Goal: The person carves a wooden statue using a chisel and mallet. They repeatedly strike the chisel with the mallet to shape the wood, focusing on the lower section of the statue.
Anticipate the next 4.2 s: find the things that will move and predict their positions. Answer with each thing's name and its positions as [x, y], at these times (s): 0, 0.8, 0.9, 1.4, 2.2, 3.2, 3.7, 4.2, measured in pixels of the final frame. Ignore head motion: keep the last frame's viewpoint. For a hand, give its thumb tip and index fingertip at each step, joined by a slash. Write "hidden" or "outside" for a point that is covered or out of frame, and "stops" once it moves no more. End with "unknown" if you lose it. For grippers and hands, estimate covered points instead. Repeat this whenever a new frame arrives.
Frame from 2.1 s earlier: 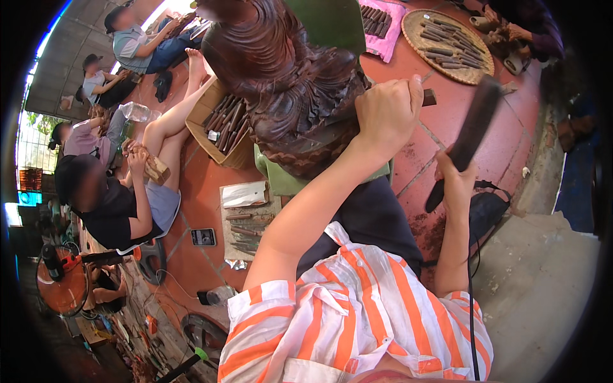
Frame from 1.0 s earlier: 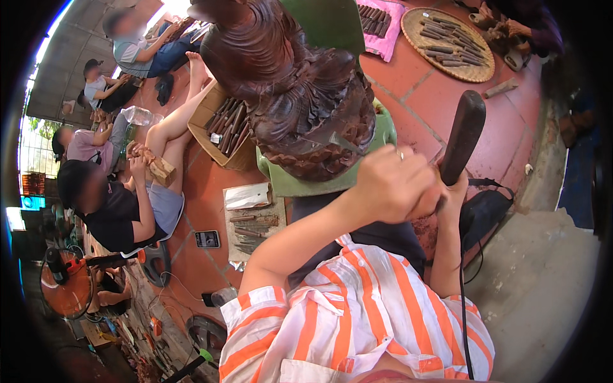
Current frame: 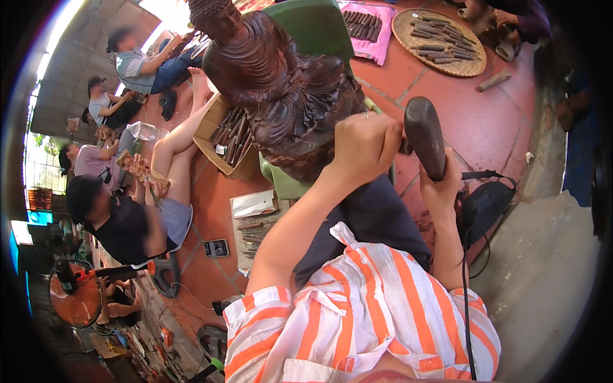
dark wooden mallet: [429, 148] [469, 128] [454, 123] [421, 107] [427, 83] [398, 133] [374, 139] [377, 133]
wooden-handled chisel: [374, 139] [293, 99] [294, 96] [328, 109] [275, 98] hidden hidden hidden
left hand: [400, 129]/[389, 139] [259, 51]/[291, 97] [262, 51]/[294, 95] [312, 57]/[338, 87] [252, 45]/[266, 97] [260, 103]/[294, 121] [243, 110]/[290, 115] [229, 114]/[285, 106]
right hand: [423, 158]/[430, 154] [444, 148]/[456, 123] [440, 150]/[451, 124] [450, 132]/[449, 93] [462, 124]/[468, 101] [443, 161]/[451, 136] [425, 160]/[434, 137] [425, 129]/[430, 116]

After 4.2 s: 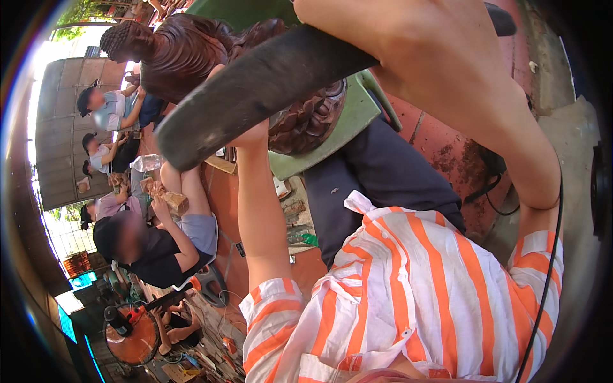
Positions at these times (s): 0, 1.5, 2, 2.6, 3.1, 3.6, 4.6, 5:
dark wooden mallet: [302, 62] [301, 97] [305, 55] [317, 35] [333, 50] [330, 74] [332, 49] [339, 49]
left hand: [182, 116]/[236, 84] [191, 117]/[249, 85] [179, 111]/[241, 82] [130, 154]/[169, 163] [186, 98]/[230, 63] [224, 90]/[263, 58] [164, 99]/[206, 52] [216, 71]/[258, 39]
right hand: [366, 35]/[352, 13] [382, 68]/[368, 40] [375, 29]/[364, 13] [410, 40]/[402, 7] [421, 52]/[420, 26] [385, 49]/[391, 28] [405, 50]/[404, 21] [407, 53]/[407, 23]

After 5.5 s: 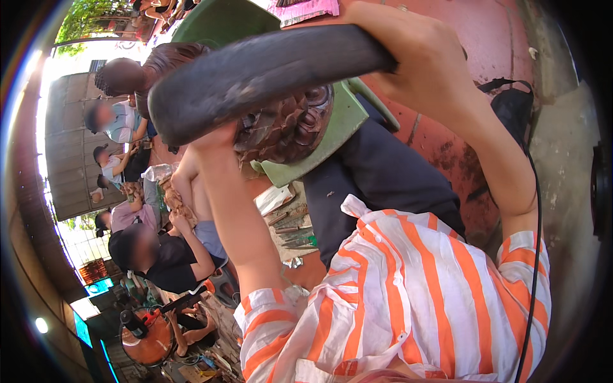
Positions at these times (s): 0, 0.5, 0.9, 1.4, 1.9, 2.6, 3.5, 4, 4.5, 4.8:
dark wooden mallet: [302, 59] [446, 74] [462, 69] [433, 77] [457, 88] [446, 97] [456, 73] [400, 55] [426, 56] [391, 37]
wooden-handled chisel: hidden [337, 147] [319, 112] [296, 113] [310, 113] [312, 118] [316, 103] [316, 91] [275, 164] [207, 110]
left hand: [164, 88]/[192, 60] [420, 174]/[379, 150] [335, 82]/[337, 98] [296, 83]/[317, 101] [315, 83]/[324, 101] [322, 90]/[328, 103] [319, 74]/[328, 88] [324, 61]/[332, 75] [271, 152]/[303, 156] [157, 90]/[214, 109]
right hand: [371, 51]/[350, 18] [428, 94]/[424, 75] [430, 91]/[439, 96] [424, 76]/[426, 74] [410, 82]/[420, 80] [395, 84]/[403, 88] [407, 75]/[419, 85] [398, 75]/[403, 65] [395, 82]/[405, 80] [383, 85]/[386, 66]

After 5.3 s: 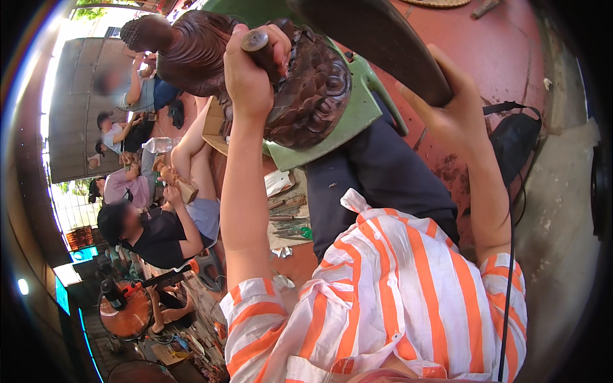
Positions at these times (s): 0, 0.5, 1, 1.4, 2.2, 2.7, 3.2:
dark wooden mallet: [397, 48] [339, 30] [333, 20] [314, 30] [267, 27] [264, 22] [286, 32]
wooden-handled chisel: [267, 61] [279, 65] [221, 74] [219, 82] [232, 74] [233, 75] [207, 105]
left hand: [234, 28]/[275, 57] [254, 26]/[283, 52] [168, 49]/[196, 78] [177, 64]/[214, 85] [191, 49]/[237, 63] [196, 56]/[242, 69] [167, 83]/[199, 111]
right hand: [403, 84]/[402, 59] [397, 48]/[372, 12] [400, 47]/[384, 12] [391, 56]/[370, 16] [359, 36]/[337, 9] [338, 19]/outside [356, 28]/[320, 3]

